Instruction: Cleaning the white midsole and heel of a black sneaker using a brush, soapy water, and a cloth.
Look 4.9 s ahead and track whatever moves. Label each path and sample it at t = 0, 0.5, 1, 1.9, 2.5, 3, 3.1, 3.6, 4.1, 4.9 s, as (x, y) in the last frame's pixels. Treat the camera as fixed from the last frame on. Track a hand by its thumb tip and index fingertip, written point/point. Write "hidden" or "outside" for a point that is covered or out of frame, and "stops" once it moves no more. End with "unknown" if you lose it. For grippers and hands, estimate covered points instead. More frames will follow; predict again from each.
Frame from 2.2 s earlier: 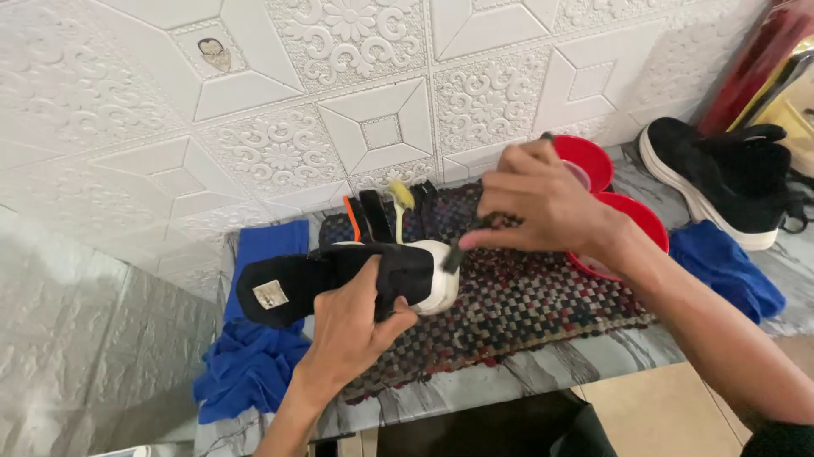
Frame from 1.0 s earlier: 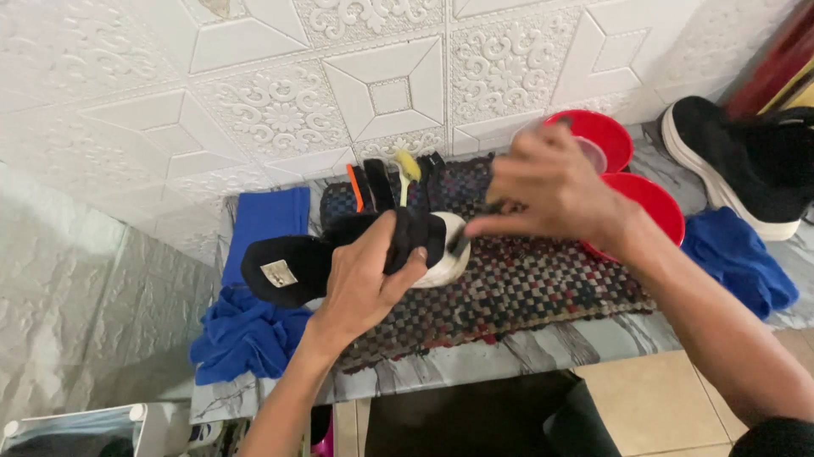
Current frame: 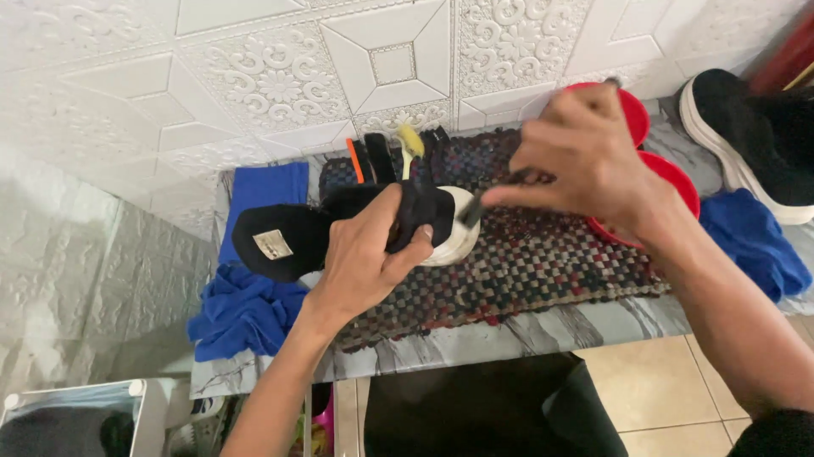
black sneaker with white sole: (369, 228) (368, 224) (362, 229) (370, 219) (346, 178) (355, 184) (353, 187) (379, 218) (371, 224) (372, 215)
black cleaning brush: (532, 165) (518, 178) (519, 176) (604, 93) (622, 119) (660, 189) (656, 195) (593, 221) (529, 220) (525, 218)
left hand: (425, 229)/(396, 229) (425, 226)/(396, 223) (418, 236)/(399, 229) (402, 221)/(392, 203) (277, 177)/(277, 191) (299, 197)/(327, 152) (334, 200)/(330, 168) (431, 226)/(429, 218) (430, 234)/(420, 237) (430, 209)/(421, 230)
right hand: (482, 204)/(518, 171) (471, 213)/(537, 186) (467, 224)/(551, 195) (536, 113)/(578, 98) (640, 125)/(617, 110) (677, 203)/(679, 174) (683, 211)/(679, 186) (516, 255)/(560, 230) (464, 268)/(518, 241) (459, 251)/(498, 226)

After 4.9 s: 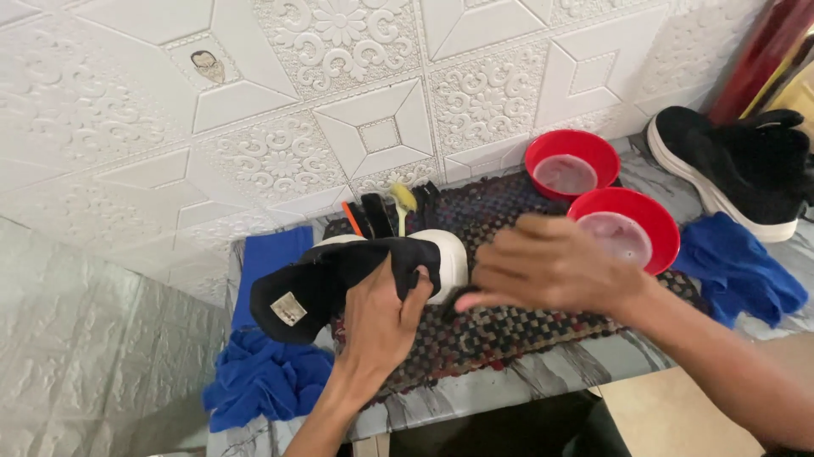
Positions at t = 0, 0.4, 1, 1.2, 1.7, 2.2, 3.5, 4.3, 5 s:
black sneaker with white sole: (369, 274) (370, 278) (366, 276) (369, 275) (358, 277) (346, 272) (399, 299) (384, 295) (385, 294)
black cleaning brush: (506, 267) (524, 219) (513, 244) (502, 270) (601, 157) (628, 204) (545, 271) (533, 245) (535, 225)
left hand: (421, 265)/(415, 284) (418, 278)/(415, 281) (407, 276)/(410, 276) (405, 277)/(405, 286) (369, 280)/(384, 268) (351, 269)/(356, 262) (454, 284)/(451, 305) (449, 273)/(437, 305) (444, 268)/(435, 289)
right hand: (449, 302)/(483, 275) (458, 281)/(498, 242) (464, 289)/(499, 256) (454, 304)/(497, 276) (619, 157)/(613, 152) (644, 215)/(648, 198) (500, 265)/(535, 294) (487, 241)/(516, 264) (485, 223)/(516, 246)

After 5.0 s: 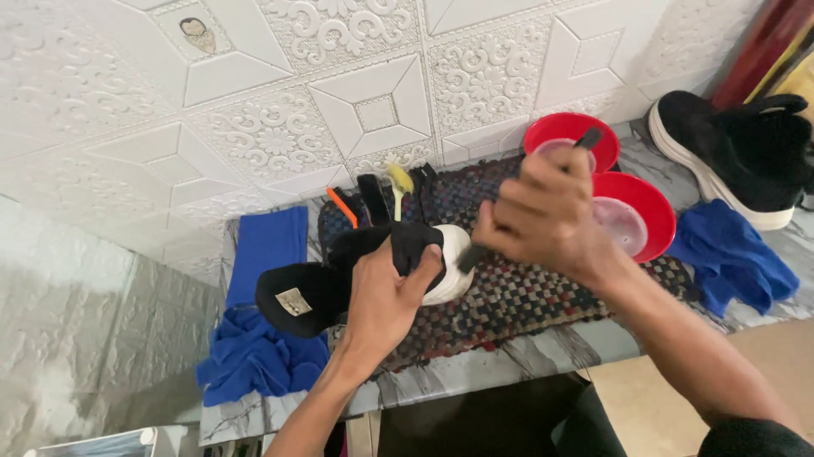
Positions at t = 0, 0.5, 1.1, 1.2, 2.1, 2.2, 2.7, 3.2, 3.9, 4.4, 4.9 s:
black sneaker with white sole: (375, 270) (369, 270) (371, 272) (373, 268) (363, 273) (366, 273) (367, 273) (346, 261) (336, 257) (374, 285) (371, 298)
black cleaning brush: (528, 201) (519, 202) (508, 243) (532, 205) (512, 253) (529, 208) (524, 207) (591, 132) (633, 201) (524, 214) (474, 249)
left hand: (435, 245)/(426, 266) (435, 246)/(419, 276) (431, 255)/(429, 251) (420, 252)/(421, 253) (414, 262)/(411, 268) (414, 259)/(417, 260) (415, 265)/(418, 259) (368, 303)/(357, 235) (310, 247)/(310, 243) (408, 252)/(405, 253) (410, 276)/(393, 291)
right hand: (477, 198)/(508, 222) (472, 202)/(500, 225) (463, 237)/(486, 258) (495, 196)/(509, 229) (469, 246)/(499, 269) (497, 190)/(526, 227) (495, 189)/(510, 224) (612, 131)/(596, 130) (649, 211)/(646, 179) (487, 247)/(486, 235) (445, 262)/(458, 269)

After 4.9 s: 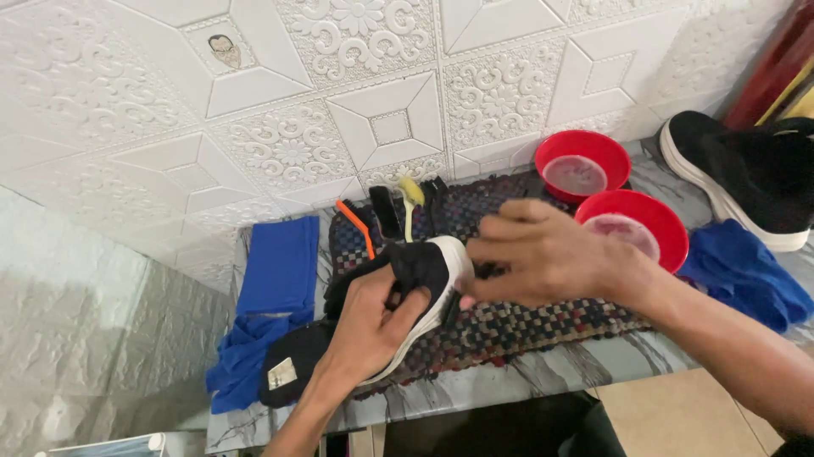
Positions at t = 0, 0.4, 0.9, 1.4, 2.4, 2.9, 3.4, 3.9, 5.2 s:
black sneaker with white sole: (385, 311) (384, 311) (387, 319) (385, 312) (382, 319) (383, 320) (382, 325) (383, 324) (367, 290)
black cleaning brush: (490, 267) (505, 214) (505, 227) (496, 237) (474, 277) (470, 279) (473, 273) (473, 272) (655, 231)
left hand: (425, 290)/(408, 304) (422, 293)/(420, 295) (428, 302)/(411, 314) (412, 287)/(401, 302) (400, 295)/(393, 309) (402, 295)/(379, 316) (406, 302)/(389, 320) (404, 304)/(381, 318) (339, 260)/(340, 257)
right hand: (461, 278)/(474, 285) (470, 260)/(475, 243) (463, 274)/(474, 252) (454, 281)/(472, 262) (433, 313)/(454, 284) (436, 316)/(457, 286) (439, 303)/(450, 281) (437, 303)/(451, 281) (670, 243)/(663, 225)

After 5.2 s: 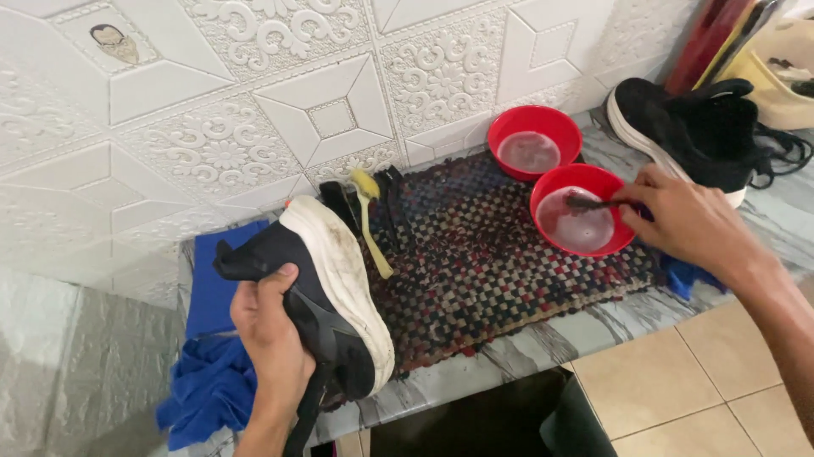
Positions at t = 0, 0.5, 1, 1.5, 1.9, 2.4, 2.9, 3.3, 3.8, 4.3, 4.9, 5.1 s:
black sneaker with white sole: (320, 298) (373, 319) (368, 331) (366, 325) (368, 325) (369, 329) (355, 337) (347, 328) (360, 327) (394, 339) (387, 323) (386, 325)
black cleaning brush: (608, 203) (526, 219) (467, 204) (453, 212) (452, 187) (447, 197) (536, 108) (556, 141) (596, 201) (480, 211) (453, 200) (448, 194)
left hand: (286, 270)/(287, 267) (372, 281)/(374, 276) (367, 295)/(368, 294) (356, 275)/(350, 291) (354, 276)/(343, 297) (354, 271)/(344, 290) (313, 271)/(318, 275) (295, 278)/(289, 287) (325, 272)/(323, 272) (379, 272)/(368, 296) (362, 252)/(373, 237) (362, 254)/(371, 238)
right hand: (623, 214)/(615, 196) (503, 187)/(532, 222) (441, 202)/(460, 229) (426, 207)/(448, 234) (422, 179)/(438, 205) (411, 191)/(440, 220) (548, 121)/(549, 98) (574, 145)/(556, 131) (638, 215)/(612, 187) (454, 256)/(456, 236) (428, 244)/(452, 223) (418, 263)/(441, 240)

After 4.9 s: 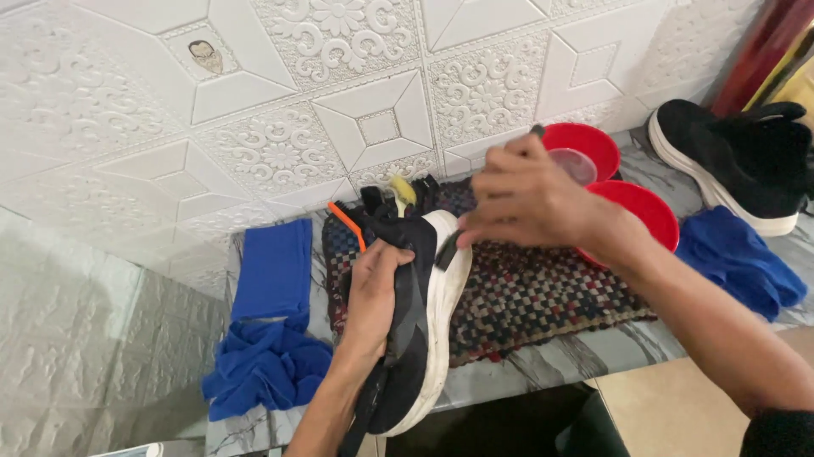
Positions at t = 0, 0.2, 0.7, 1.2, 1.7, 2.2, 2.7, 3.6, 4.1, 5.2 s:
black sneaker with white sole: (415, 320) (413, 322) (406, 326) (409, 316) (407, 321) (391, 317) (381, 311) (403, 305) (409, 334) (404, 317)
black cleaning brush: (487, 201) (483, 194) (450, 301) (453, 299) (476, 233) (468, 279) (590, 152) (552, 238) (481, 243) (453, 265)
left hand: (396, 250)/(407, 237) (395, 252)/(404, 238) (407, 259)/(415, 260) (403, 249)/(411, 252) (393, 254)/(399, 259) (363, 252)/(368, 259) (342, 254)/(352, 251) (382, 244)/(374, 261) (409, 264)/(397, 275) (397, 256)/(402, 242)
right hand: (461, 241)/(484, 223) (451, 258)/(473, 238) (430, 331)/(443, 319) (438, 327)/(440, 319) (447, 275)/(464, 259) (442, 308)/(462, 281) (607, 157)/(586, 149) (538, 246)/(533, 251) (456, 249)/(457, 269) (435, 295)/(442, 290)

